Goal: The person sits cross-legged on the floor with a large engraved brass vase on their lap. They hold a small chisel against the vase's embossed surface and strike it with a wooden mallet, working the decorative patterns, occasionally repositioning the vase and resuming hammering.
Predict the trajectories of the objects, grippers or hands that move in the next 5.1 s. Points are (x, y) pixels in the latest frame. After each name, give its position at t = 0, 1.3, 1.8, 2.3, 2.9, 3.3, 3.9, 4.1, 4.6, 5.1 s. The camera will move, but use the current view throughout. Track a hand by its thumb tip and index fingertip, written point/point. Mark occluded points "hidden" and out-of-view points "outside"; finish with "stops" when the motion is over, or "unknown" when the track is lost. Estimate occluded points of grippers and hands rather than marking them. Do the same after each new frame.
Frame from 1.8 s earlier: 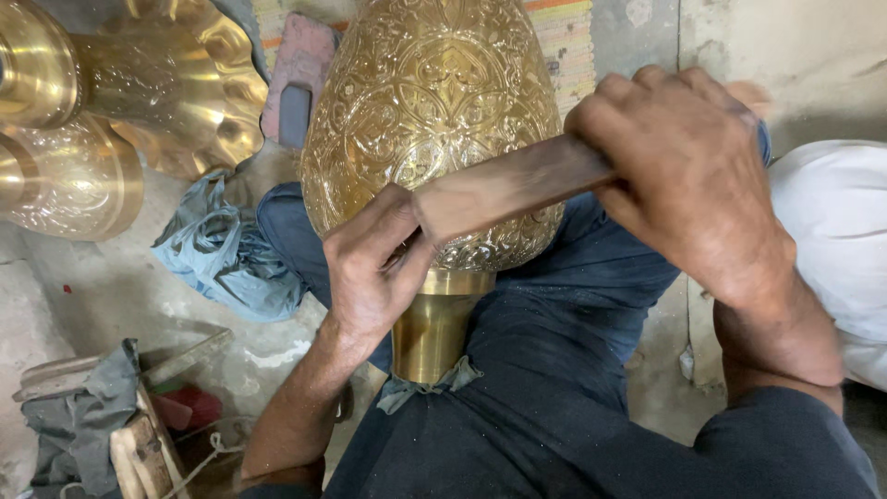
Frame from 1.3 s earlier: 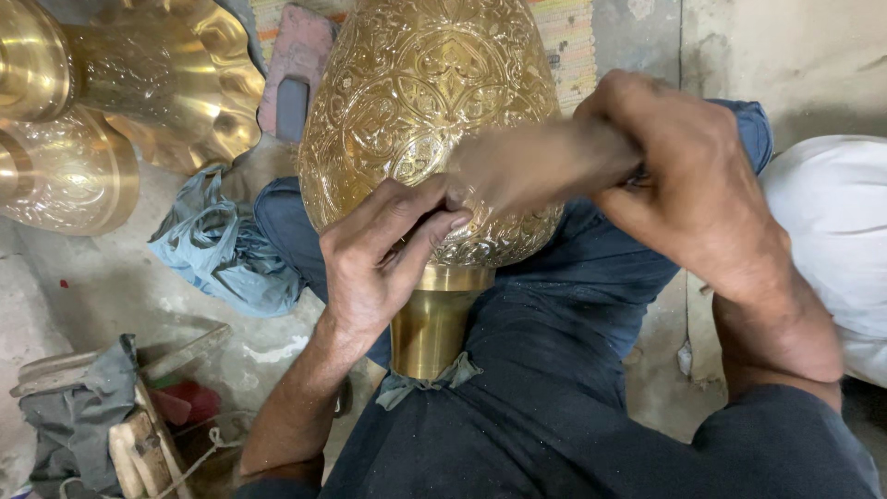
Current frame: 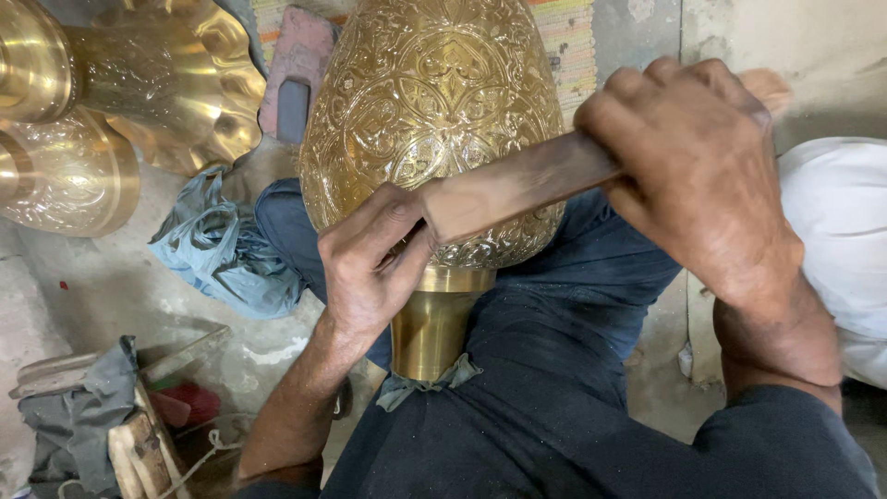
large engraved brass vase: (431, 147) (431, 147) (431, 147) (431, 147) (450, 136) (454, 130) stops
wooden mallet: (575, 161) (571, 172) (576, 168) (625, 186) (611, 150) (631, 128) (592, 101) (586, 100) (591, 120) (632, 78)
small metal chisel: hidden hidden hidden (387, 309) (509, 319) (436, 172) (461, 162) (441, 162) (469, 166) (470, 162)
left hand: (434, 220)/(432, 198) (448, 232)/(434, 208) (438, 232)/(430, 213) (394, 315)/(379, 308) (525, 324)/(519, 310) (449, 191)/(433, 160) (473, 189)/(466, 150) (455, 177)/(436, 147) (469, 193)/(459, 158) (475, 187)/(465, 145)
right hand: (604, 152)/(596, 120) (593, 171)/(591, 128) (604, 176)/(601, 134) (574, 215)/(602, 165) (578, 176)/(599, 126) (591, 160)/(612, 135) (610, 136)/(611, 53) (616, 129)/(612, 58) (614, 135)/(616, 90) (653, 139)/(670, 86)

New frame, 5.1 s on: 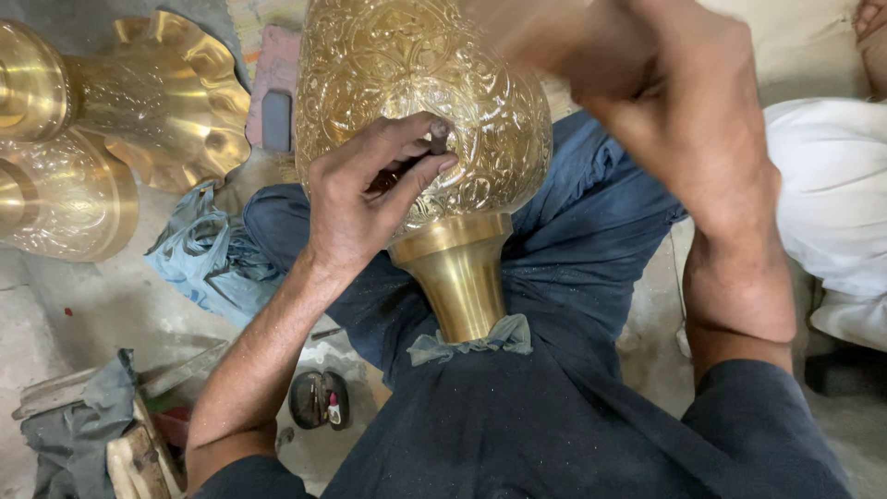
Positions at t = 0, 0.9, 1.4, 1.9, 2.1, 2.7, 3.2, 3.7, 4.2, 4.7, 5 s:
wooden mallet: (575, 39) (577, 64) (579, 65) (555, 106) (555, 87) (614, 56) (626, 61) (640, 65) (645, 69) (653, 69) (626, 102)
small metal chisel: (438, 140) (442, 137) (446, 137) (440, 145) (449, 137) (450, 136) (453, 135) (457, 136) (461, 136) stops
left hand: (447, 165)/(431, 124) (449, 166)/(436, 129) (448, 167)/(438, 128) (451, 169)/(440, 133) (451, 167)/(439, 126) (453, 168)/(445, 121) (454, 168)/(446, 118) (455, 168)/(447, 119) stops
right hand: (605, 97)/(608, 39) (588, 96)/(600, 54) (598, 113)/(596, 71) (587, 107)/(594, 75) (591, 107)/(591, 65) (582, 113)/(592, 69) (577, 111)/(592, 81) (585, 114)/(593, 101) (591, 125)/(594, 108) (581, 123)/(603, 92) (587, 137)/(600, 114)

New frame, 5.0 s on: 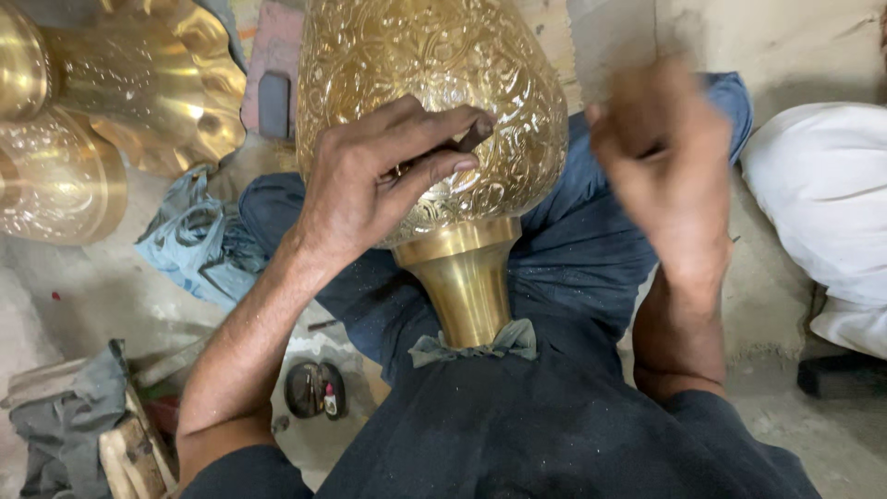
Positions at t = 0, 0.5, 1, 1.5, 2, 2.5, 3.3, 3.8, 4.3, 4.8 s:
wooden mallet: (644, 104) (677, 85) (714, 86) (722, 97) (655, 121) (576, 152) (559, 128) (556, 114) (684, 27) (609, 40)
small metal chisel: (474, 136) (473, 136) (473, 138) (475, 140) (476, 141) (471, 150) (414, 107) (455, 127) (451, 135) (450, 133)
left hand: (463, 168)/(463, 113) (463, 167)/(466, 114) (462, 165)/(465, 113) (461, 168)/(470, 118) (461, 172)/(470, 121) (459, 170)/(469, 124) (429, 135)/(418, 94) (456, 162)/(451, 116) (447, 161)/(450, 120) (448, 160)/(450, 117)
right hand: (601, 138)/(617, 115) (589, 122)/(613, 118) (607, 125)/(618, 113) (604, 131)/(615, 124) (607, 133)/(634, 118) (615, 156)/(627, 121) (588, 149)/(604, 121) (582, 148)/(593, 107) (590, 75)/(627, 48) (597, 116)/(609, 62)

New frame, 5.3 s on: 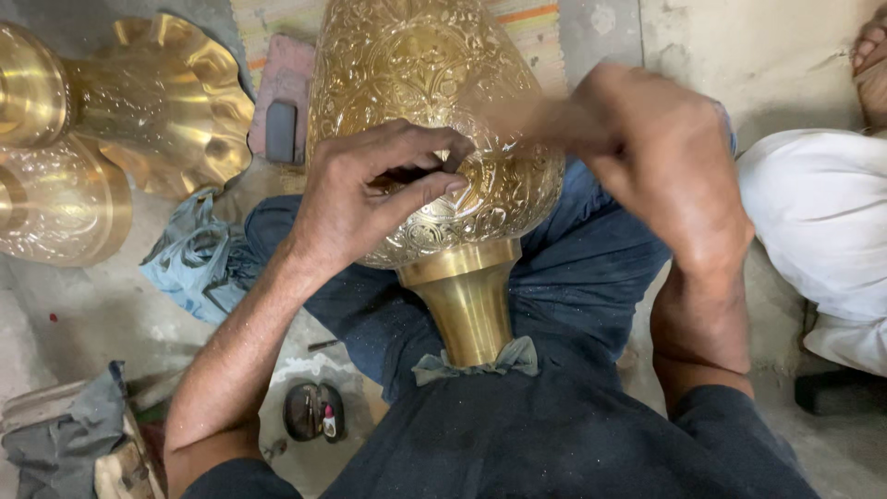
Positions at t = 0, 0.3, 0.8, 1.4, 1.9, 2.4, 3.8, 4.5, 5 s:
wooden mallet: (557, 122) (564, 123) (565, 117) (559, 129) (556, 131) (559, 126) (557, 123) (554, 119) (564, 105)
left hand: (452, 185)/(451, 149) (451, 184)/(452, 142) (449, 182)/(451, 143) (451, 184)/(448, 143) (450, 181)/(447, 143) (450, 180)/(450, 139) (450, 175)/(447, 134) (450, 181)/(445, 139) (448, 172)/(441, 129)
right hand: (585, 142)/(602, 104) (599, 129)/(606, 92) (594, 128)/(604, 87) (588, 148)/(607, 106) (585, 137)/(596, 104) (594, 136)/(602, 101) (593, 132)/(594, 107) (576, 141)/(590, 105) (580, 123)/(583, 70)

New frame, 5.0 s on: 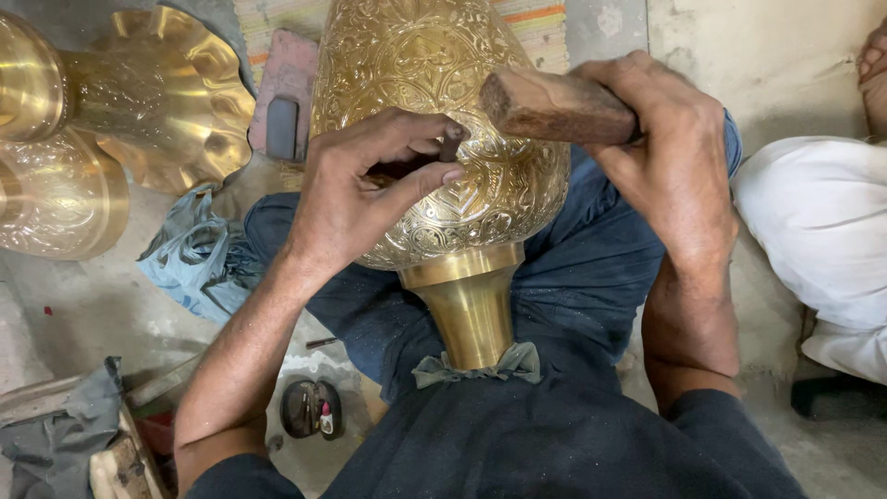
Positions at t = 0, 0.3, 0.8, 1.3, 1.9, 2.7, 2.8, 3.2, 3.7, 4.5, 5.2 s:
wooden mallet: (571, 109) (599, 67) (582, 107) (588, 95) (607, 67) (554, 129) (563, 128) (602, 88) (557, 125) (561, 123) (553, 135)
right hand: (586, 128)/(591, 75) (584, 94)/(614, 64) (580, 119)/(609, 95) (587, 126)/(612, 98) (577, 124)/(602, 97) (582, 146)/(596, 113) (597, 139)/(606, 91) (592, 135)/(603, 99) (587, 140)/(600, 102) (600, 127)/(594, 101) (585, 143)/(593, 112)

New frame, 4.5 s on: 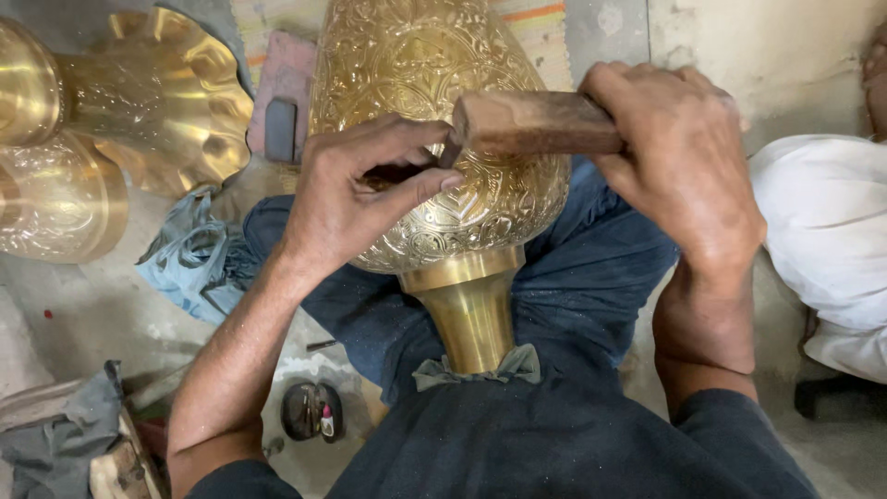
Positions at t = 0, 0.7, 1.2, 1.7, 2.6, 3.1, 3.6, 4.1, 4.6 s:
wooden mallet: (560, 123) (552, 136) (569, 133) (555, 76) (474, 41) (474, 45) (469, 45) (474, 44) (476, 51)
small metal chisel: (449, 154) (445, 162) (451, 160) (412, 132) (410, 143) stops
left hand: (450, 178)/(448, 135) (444, 186)/(444, 138) (439, 181)/(443, 146) (434, 154)/(405, 119) (430, 160)/(403, 132) (429, 162)/(394, 129) stops
right hand: (600, 127)/(593, 101) (584, 144)/(592, 113) (600, 141)/(604, 106) (571, 84)/(561, 44) (506, 35)/(510, 5) (521, 38)/outside (511, 32)/outside (524, 42)/outside (519, 44)/(522, 8)

